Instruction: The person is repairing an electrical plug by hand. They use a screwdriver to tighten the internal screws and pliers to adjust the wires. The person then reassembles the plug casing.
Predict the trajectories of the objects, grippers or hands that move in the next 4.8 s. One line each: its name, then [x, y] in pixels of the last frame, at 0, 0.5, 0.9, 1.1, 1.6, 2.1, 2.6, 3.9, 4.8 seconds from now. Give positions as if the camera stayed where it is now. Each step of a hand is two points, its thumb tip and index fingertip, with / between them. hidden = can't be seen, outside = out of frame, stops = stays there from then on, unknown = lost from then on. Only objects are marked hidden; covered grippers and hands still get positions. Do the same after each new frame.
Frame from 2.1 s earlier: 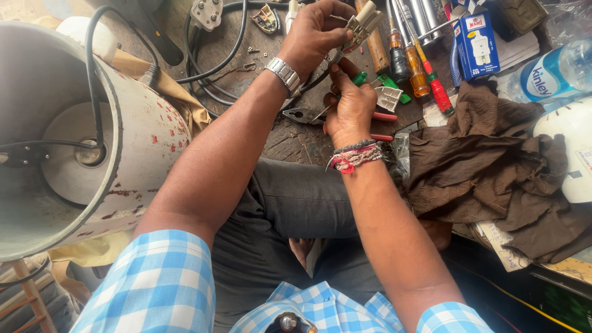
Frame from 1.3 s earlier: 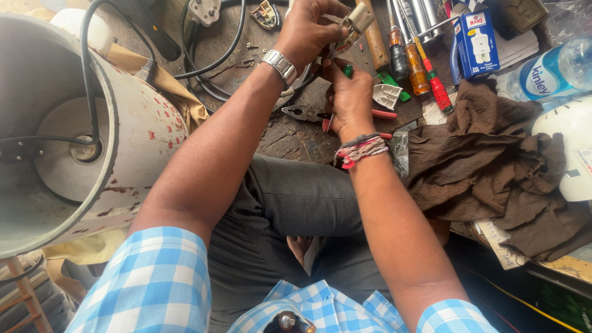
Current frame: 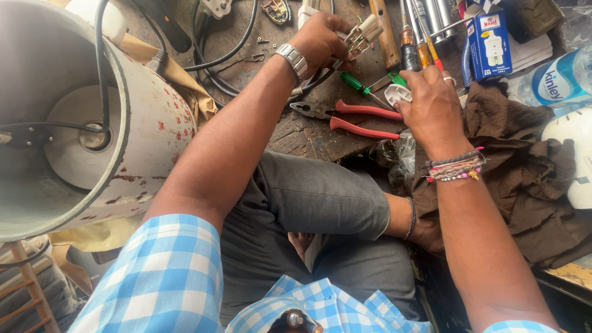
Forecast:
white plug body on black cord: [363, 36] [366, 46] [362, 51] [362, 53] [357, 57] [356, 59] [366, 46] [363, 43] [375, 37]
white plug casing half: [397, 94] [383, 29] [369, 42] [372, 33] [360, 52] [359, 54] [368, 41] [365, 40] [372, 39]
left hand: [350, 52]/[356, 32] [355, 59]/[363, 43] [353, 59]/[363, 47] [348, 61]/[363, 45] [348, 59]/[363, 41] [348, 59]/[362, 42] [358, 49]/[365, 36] [354, 22]/[363, 35] [372, 43]/[377, 30]
right hand: [396, 105]/[402, 77] [384, 34]/[393, 23] [378, 50]/[376, 35] [379, 44]/[373, 22] [375, 53]/[358, 41] [375, 54]/[358, 42] [371, 51]/[366, 24] [374, 56]/[374, 21] [384, 24]/[385, 10]

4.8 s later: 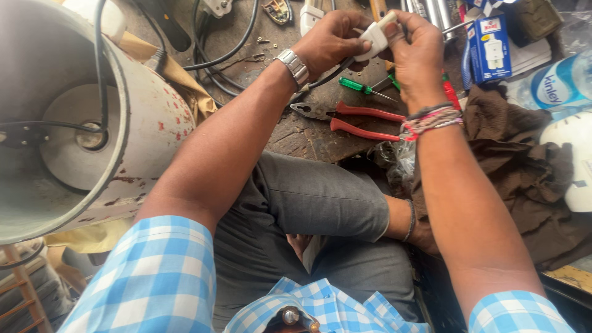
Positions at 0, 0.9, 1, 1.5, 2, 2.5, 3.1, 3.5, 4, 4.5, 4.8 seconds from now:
white plug body on black cord: [375, 39] [375, 33] [371, 21] [366, 25] [362, 34] [358, 31] [370, 56] [369, 49] [365, 50] stops
white plug casing half: [372, 41] [371, 35] [368, 23] [364, 27] [362, 34] [355, 32] [368, 54] [366, 47] [362, 48] stops
left hand: [371, 45]/[376, 31] [373, 38]/[374, 35] [369, 29]/[371, 27] [357, 21]/[367, 23] [368, 42]/[361, 48] [359, 34]/[352, 37] [365, 60]/[353, 34] [356, 63]/[351, 37] [350, 65]/[347, 39] [333, 71]/[340, 44] [331, 61]/[336, 43]
right hand: [383, 26]/[385, 11] [384, 41]/[394, 27] [383, 53]/[404, 37] [360, 69]/[369, 56] [368, 67]/[375, 54] [373, 63]/[384, 47] [378, 67]/[374, 39] [378, 62]/[379, 33] [376, 60]/[380, 36] [375, 67]/[374, 37] [373, 68]/[373, 37]

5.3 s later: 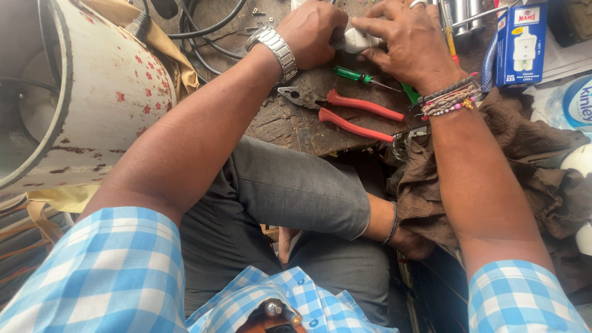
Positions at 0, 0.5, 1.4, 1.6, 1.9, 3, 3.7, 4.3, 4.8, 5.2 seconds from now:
left hand: [329, 44]/[334, 35] [323, 51]/[339, 39] [334, 52]/[338, 28] [339, 47]/[333, 30] [337, 48]/[334, 29] [321, 47]/[323, 37] [323, 54]/[323, 41] [320, 51]/[323, 41] [341, 54]/[333, 35] [341, 55]/[334, 35]
right hand: [362, 57]/[359, 23] [363, 56]/[359, 32] [358, 56]/[360, 29] [359, 56]/[358, 25] [356, 58]/[354, 25] [349, 55]/[351, 24] [349, 56]/[349, 25] [351, 56]/[349, 30] [350, 58]/[351, 23] [358, 56]/[356, 28]

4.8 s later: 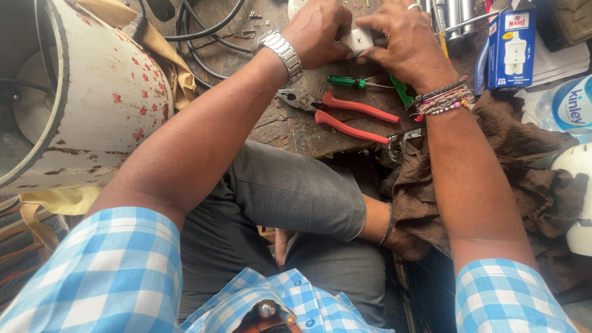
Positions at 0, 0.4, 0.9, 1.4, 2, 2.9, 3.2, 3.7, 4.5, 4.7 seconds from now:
white plug body on black cord: [361, 42] [361, 43] [360, 44] [368, 32] [370, 24] [359, 12] stops
white plug casing half: [358, 40] [359, 42] [356, 43] [364, 34] [366, 27] [354, 17] stops
left hand: [348, 54]/[340, 36] [348, 56]/[340, 35] [348, 63]/[343, 36] [357, 60]/[352, 25] [358, 50]/[353, 27] [356, 41]/[341, 28] [353, 43]/[340, 29] stops
right hand: [357, 58]/[359, 24] [365, 57]/[364, 29] [368, 50]/[362, 27] [368, 45]/[376, 18] [369, 40]/[375, 10] [366, 28]/[369, 29] [362, 33]/[375, 30] [361, 35]/[371, 32] [359, 33]/[369, 26] [358, 30]/[371, 29]

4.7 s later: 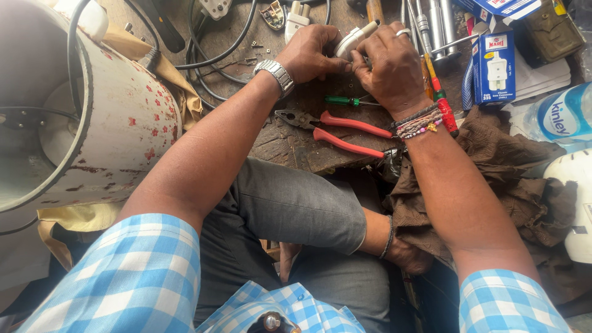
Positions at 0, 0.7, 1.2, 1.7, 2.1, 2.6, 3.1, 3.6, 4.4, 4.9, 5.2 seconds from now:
right hand: [353, 53]/[365, 52] [352, 53]/[364, 50] [350, 54]/[365, 53] [350, 52]/[365, 51] [351, 52]/[367, 51] [347, 55]/[365, 50] [352, 54]/[363, 50] [355, 66]/[364, 17] [348, 66]/[359, 43] [366, 54]/[363, 56] [366, 52]/[368, 48]

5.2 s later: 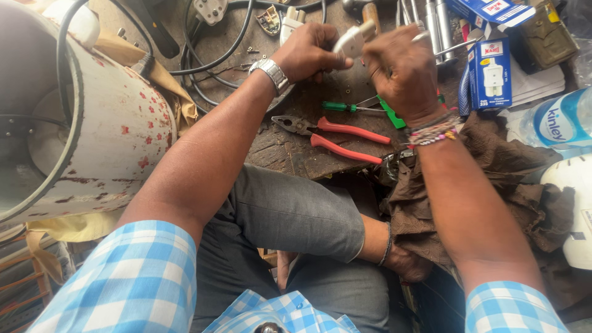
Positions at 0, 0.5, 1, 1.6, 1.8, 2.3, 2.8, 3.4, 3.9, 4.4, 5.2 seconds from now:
white plug body on black cord: [352, 41] [361, 41] [367, 41] [351, 29] [352, 32] [353, 31] [353, 32] [353, 34] [356, 37] stops
white plug casing half: [350, 43] [359, 43] [365, 43] [348, 32] [349, 35] [350, 35] [349, 36] [350, 38] [351, 40] stops
small metal screw: hidden hidden hidden [354, 87] hidden hidden hidden [365, 44] [351, 51] hidden hidden
left hand: [350, 63]/[340, 56] [359, 61]/[353, 54] [361, 55]/[369, 47] [348, 44]/[347, 37] [348, 45]/[348, 41] [345, 46]/[350, 40] [347, 51]/[347, 19] [347, 51]/[348, 27] [350, 56]/[352, 34] stops
right hand: [364, 56]/[366, 52] [351, 76]/[380, 19] [353, 65]/[389, 11] [363, 67]/[372, 61] [359, 93]/[362, 84] [360, 80]/[358, 82] [361, 99]/[358, 84] [365, 49]/[368, 40] [349, 56]/[357, 51] [354, 58]/[375, 52] [356, 50]/[373, 50]

